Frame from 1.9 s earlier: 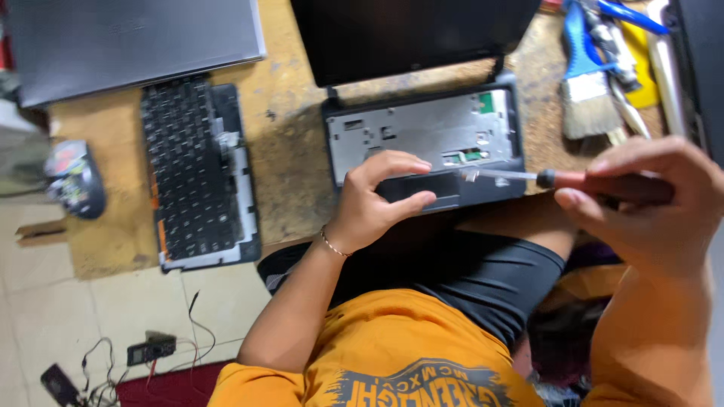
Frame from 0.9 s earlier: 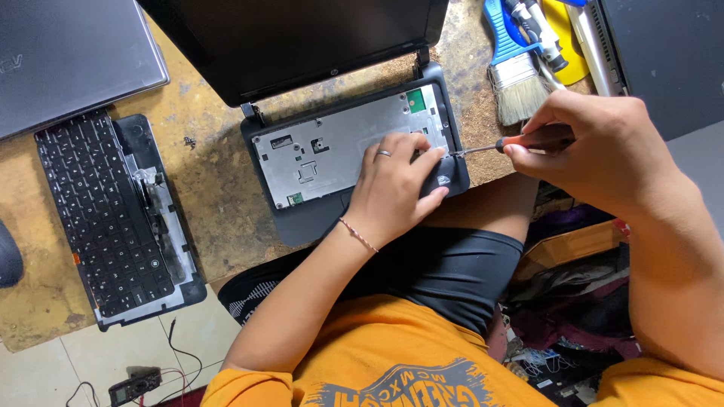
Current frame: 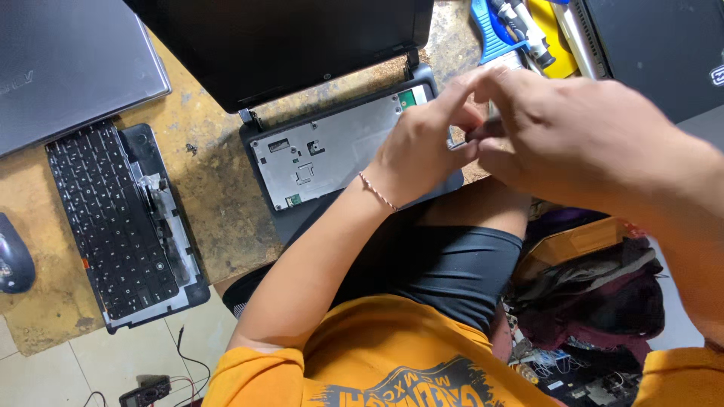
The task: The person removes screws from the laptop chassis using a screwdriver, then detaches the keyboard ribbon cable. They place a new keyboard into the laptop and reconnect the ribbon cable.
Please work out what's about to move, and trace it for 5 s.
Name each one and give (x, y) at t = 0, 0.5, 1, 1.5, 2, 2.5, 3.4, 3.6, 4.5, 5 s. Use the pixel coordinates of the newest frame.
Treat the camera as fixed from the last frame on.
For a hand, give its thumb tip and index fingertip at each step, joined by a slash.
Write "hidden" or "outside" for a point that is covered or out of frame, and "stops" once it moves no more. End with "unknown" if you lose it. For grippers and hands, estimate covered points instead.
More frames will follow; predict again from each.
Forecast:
red-handled screwdriver: (477, 133) (473, 134) (475, 133) (467, 137) (459, 138) (481, 135) (468, 140) (477, 141) (468, 107) (464, 102)
left hand: (476, 145)/(485, 69) (477, 142)/(501, 42) (483, 138)/(492, 54) (481, 153)/(500, 46) (481, 149)/(488, 96) (468, 156)/(482, 130) (430, 182)/(445, 123) (432, 192)/(438, 128) (416, 215)/(418, 160) (401, 202)/(392, 145)
right hand: (489, 146)/(500, 98) (478, 125)/(541, 122) (469, 127)/(513, 85) (471, 125)/(532, 117) (467, 128)/(534, 132) (461, 151)/(525, 132) (476, 138)/(502, 134) (481, 141)/(516, 134) (462, 129)/(485, 118) (404, 179)/(424, 133)

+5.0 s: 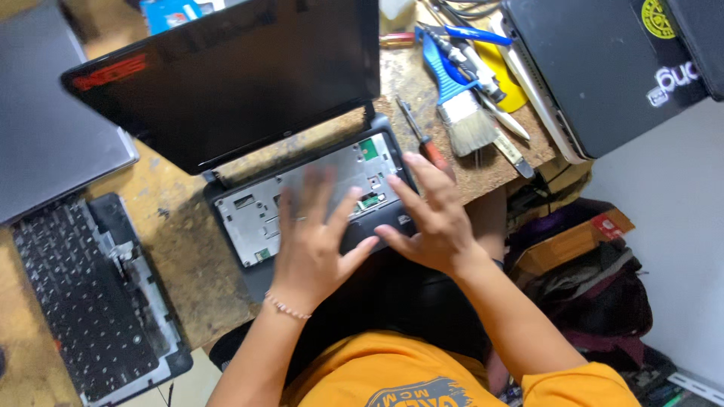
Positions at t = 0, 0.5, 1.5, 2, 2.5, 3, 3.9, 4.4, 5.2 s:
metal tweezers: (476, 157) (476, 157) (494, 149) (502, 146) (511, 203) (381, 202) (369, 203) (369, 206) (365, 191)
left hand: (375, 243)/(359, 191) (365, 242)/(344, 204) (360, 234)/(342, 195) (355, 236)/(349, 206) (345, 227)/(339, 198) (356, 202)/(354, 198) (341, 200)/(349, 191) (352, 210)/(353, 201) (348, 201)/(349, 195)
right hand: (375, 222)/(388, 178) (370, 224)/(383, 183) (476, 153)/(488, 155) (508, 151)/(512, 155) (568, 195)/(553, 177) (398, 205)/(390, 200) (365, 214)/(364, 198) (365, 216)/(361, 199) (357, 192)/(351, 185)

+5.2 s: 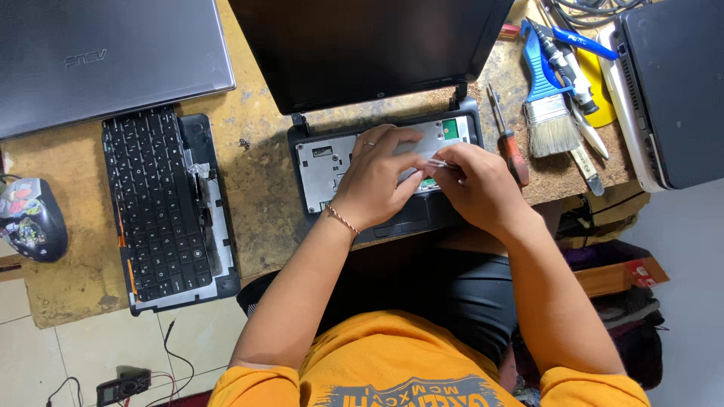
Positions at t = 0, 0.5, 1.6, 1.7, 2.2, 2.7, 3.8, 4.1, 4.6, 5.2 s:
right hand: (435, 166)/(432, 158) (457, 175)/(453, 166) (451, 172)/(448, 168) stops

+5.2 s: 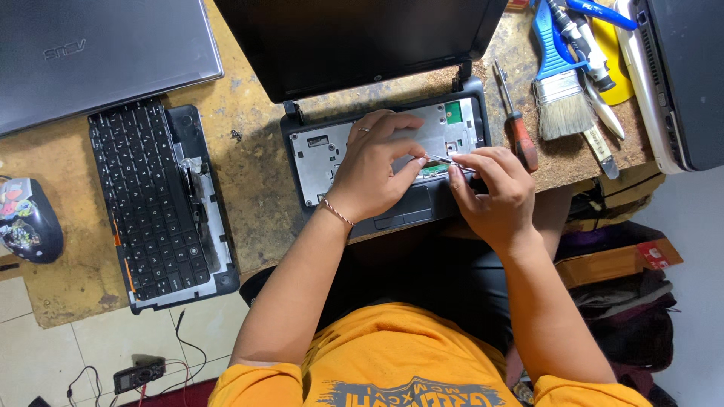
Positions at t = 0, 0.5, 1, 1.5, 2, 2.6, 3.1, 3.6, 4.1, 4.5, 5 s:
right hand: (452, 162)/(453, 156) (451, 162)/(452, 155) (451, 161)/(452, 155) (450, 161)/(450, 157) (451, 163)/(453, 160) (445, 168)/(447, 168) (447, 171)/(446, 172) (445, 168)/(446, 164) (447, 169)/(445, 169) (445, 169)/(447, 164) (451, 169)/(451, 168)

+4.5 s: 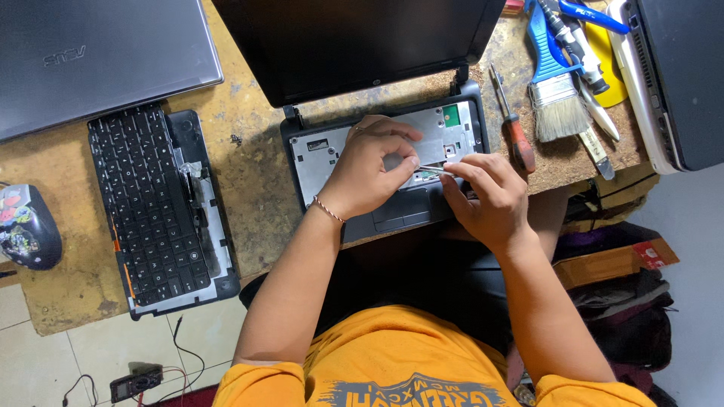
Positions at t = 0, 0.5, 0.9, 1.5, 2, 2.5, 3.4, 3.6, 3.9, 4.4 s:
metal tweezers: (443, 171) (445, 173) (466, 168) (444, 163) (444, 163) (438, 165) (438, 164) (437, 165) (441, 162) (471, 151)
left hand: (414, 159)/(414, 163) (415, 158)/(417, 163) (412, 164)/(418, 164) (400, 156)/(415, 156) (402, 161)/(412, 159) (401, 159)/(413, 157) (402, 159)/(414, 157) (402, 160)/(414, 157) (412, 170)/(419, 162) (420, 169)/(420, 170)
right hand: (443, 171)/(445, 166) (449, 171)/(449, 170) (472, 171)/(466, 165) (461, 157)/(477, 168) (461, 156)/(479, 162) (457, 159)/(470, 165) (451, 159)/(470, 158) (455, 158)/(462, 155) (457, 158)/(468, 154) (469, 158)/(467, 150)

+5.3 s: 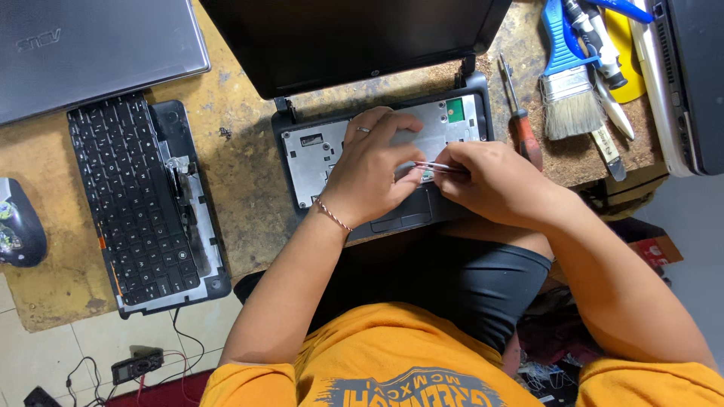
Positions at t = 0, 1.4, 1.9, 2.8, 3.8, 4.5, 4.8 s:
metal tweezers: (445, 168) (470, 160) (463, 163) stops
right hand: (441, 184)/(447, 174) (479, 164)/(475, 157) (470, 166)/(468, 160) stops

